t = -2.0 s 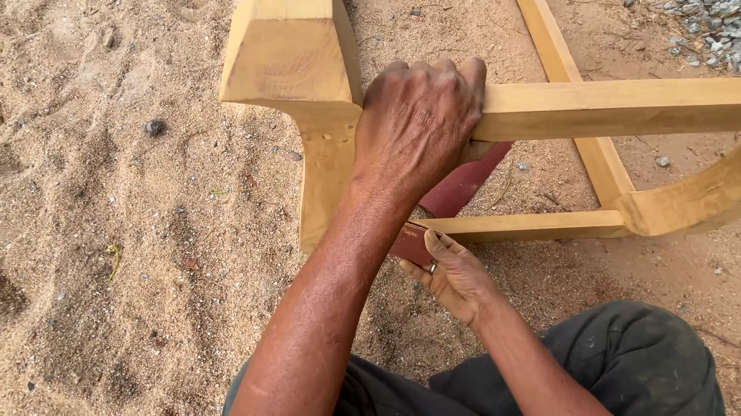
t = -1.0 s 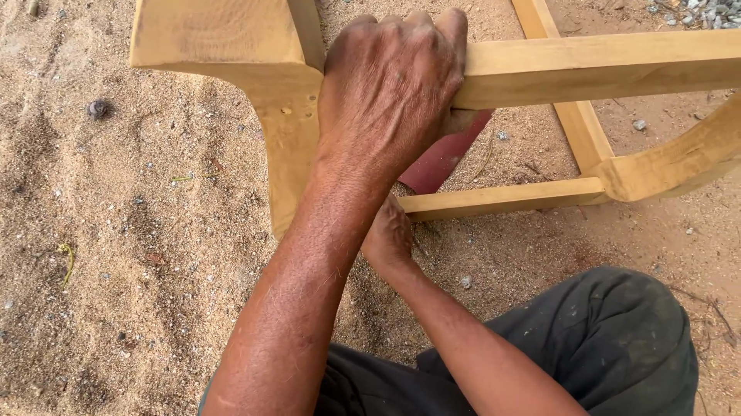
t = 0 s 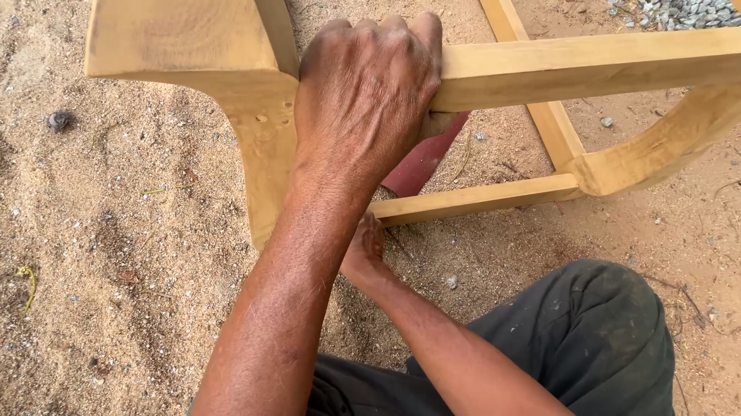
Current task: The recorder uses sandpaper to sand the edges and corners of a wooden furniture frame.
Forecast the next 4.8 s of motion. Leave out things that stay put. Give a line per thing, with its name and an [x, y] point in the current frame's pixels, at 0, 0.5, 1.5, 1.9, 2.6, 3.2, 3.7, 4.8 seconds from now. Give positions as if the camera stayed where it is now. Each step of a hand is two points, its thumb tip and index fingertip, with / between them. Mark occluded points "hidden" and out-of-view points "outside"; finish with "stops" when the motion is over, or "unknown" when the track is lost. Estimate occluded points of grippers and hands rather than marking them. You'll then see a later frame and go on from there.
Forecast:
small folded piece of red sandpaper: hidden hidden hidden hidden [328, 218] [326, 206] [324, 215] [312, 195]
left hand: [427, 71]/[397, 54] [430, 57]/[397, 39] [429, 59]/[387, 53] [430, 92]/[396, 59] outside outside outside outside
right hand: [332, 212]/[336, 227] [330, 224]/[338, 241] [334, 222]/[346, 213] [327, 225]/[341, 220] [317, 215]/[334, 216] [320, 206]/[332, 205] [309, 209]/[326, 212] [296, 188]/[316, 196]

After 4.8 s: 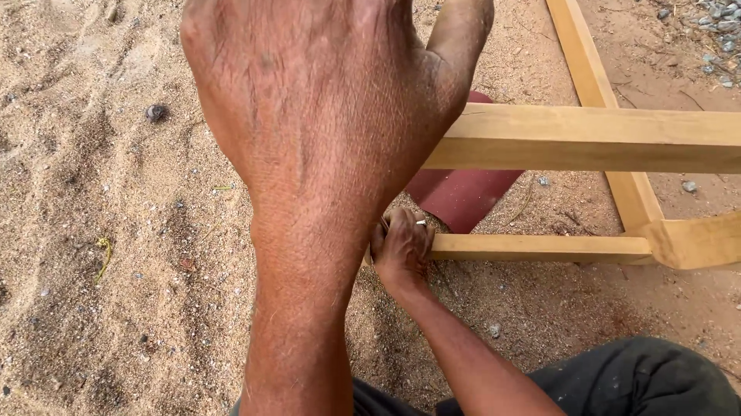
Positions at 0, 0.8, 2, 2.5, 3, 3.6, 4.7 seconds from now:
left hand: [460, 25]/[401, 8] outside outside/[397, 20] outside outside outside/[411, 9] outside/[417, 19]
right hand: [370, 220]/[386, 230] [372, 241]/[391, 249] [388, 250]/[405, 240] [379, 258]/[403, 244] [371, 259]/[394, 238] [383, 256]/[398, 252] [392, 254]/[408, 250]

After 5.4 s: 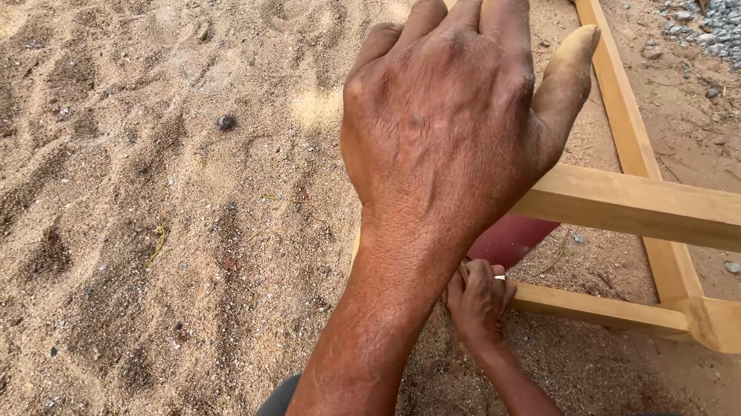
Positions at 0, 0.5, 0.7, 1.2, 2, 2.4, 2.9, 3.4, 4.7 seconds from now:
small folded piece of red sandpaper: [462, 275] [482, 281] hidden hidden hidden hidden hidden hidden [443, 270]
left hand: [586, 38]/[496, 0] [588, 18]/[502, 60] [579, 30]/[492, 72] [576, 36]/[497, 39] [551, 56]/[505, 19] [550, 39]/[497, 28] [555, 40]/[501, 16] [555, 44]/[495, 20] [576, 28]/[490, 45]
right hand: [451, 267]/[469, 264] [461, 272]/[472, 281] [412, 274]/[435, 268] [424, 265]/[428, 266] [428, 263]/[447, 251] [432, 261]/[450, 255] [418, 256]/[425, 265] [418, 253]/[429, 263] [444, 264]/[457, 275]

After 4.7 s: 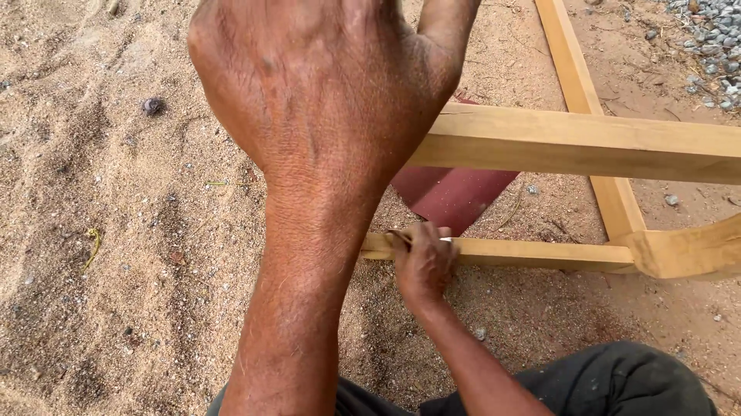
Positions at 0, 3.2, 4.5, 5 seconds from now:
small folded piece of red sandpaper: [401, 238] [492, 233] [435, 246] [467, 231]
left hand: outside [420, 4]/[352, 6] unknown
right hand: [400, 232]/[415, 241] [467, 246]/[466, 240] [421, 256]/[426, 251] [457, 239]/[458, 237]

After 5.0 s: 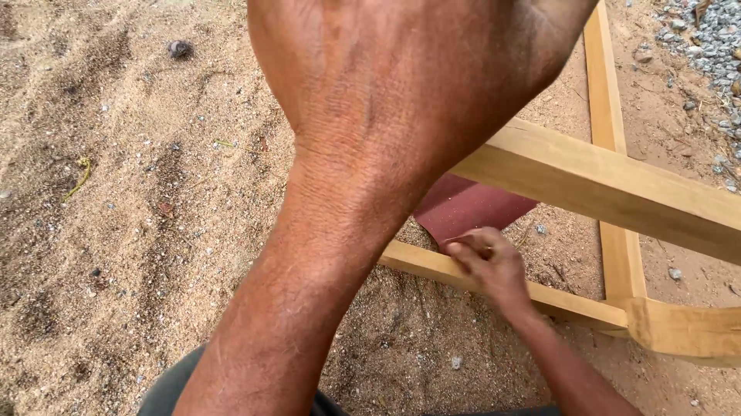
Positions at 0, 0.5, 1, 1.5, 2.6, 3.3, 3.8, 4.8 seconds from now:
right hand: [454, 248]/[455, 246] [377, 244]/[373, 232] [398, 249]/[386, 225] [401, 260]/[390, 234] [489, 284]/[478, 263] [388, 258]/[382, 233] [393, 259]/[380, 232] [384, 255]/[373, 229]

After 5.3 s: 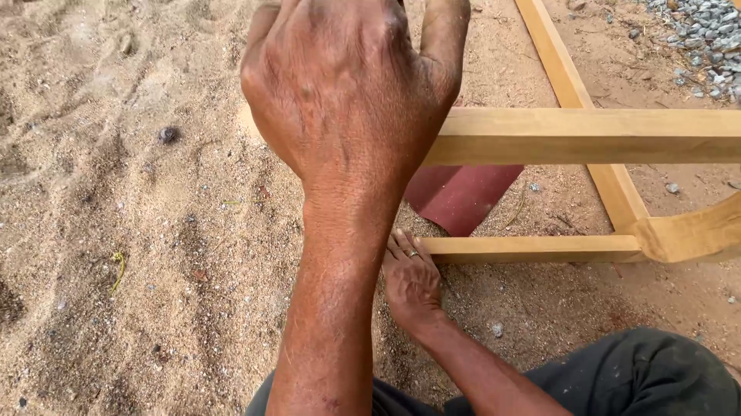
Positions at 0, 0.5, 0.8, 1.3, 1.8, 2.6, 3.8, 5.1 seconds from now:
small folded piece of red sandpaper: hidden hidden hidden hidden hidden hidden [448, 213] [545, 248]
left hand: outside/[389, 25] outside outside outside/[390, 20] outside/[401, 7] outside/[421, 3] outside/[430, 8] [451, 275]/[426, 229]
right hand: [395, 264]/[386, 240] [393, 270]/[379, 250] [395, 267]/[379, 244] [397, 259]/[379, 235] [400, 267]/[382, 245] [406, 252]/[388, 231] [464, 225]/[457, 213] [557, 248]/[546, 236]

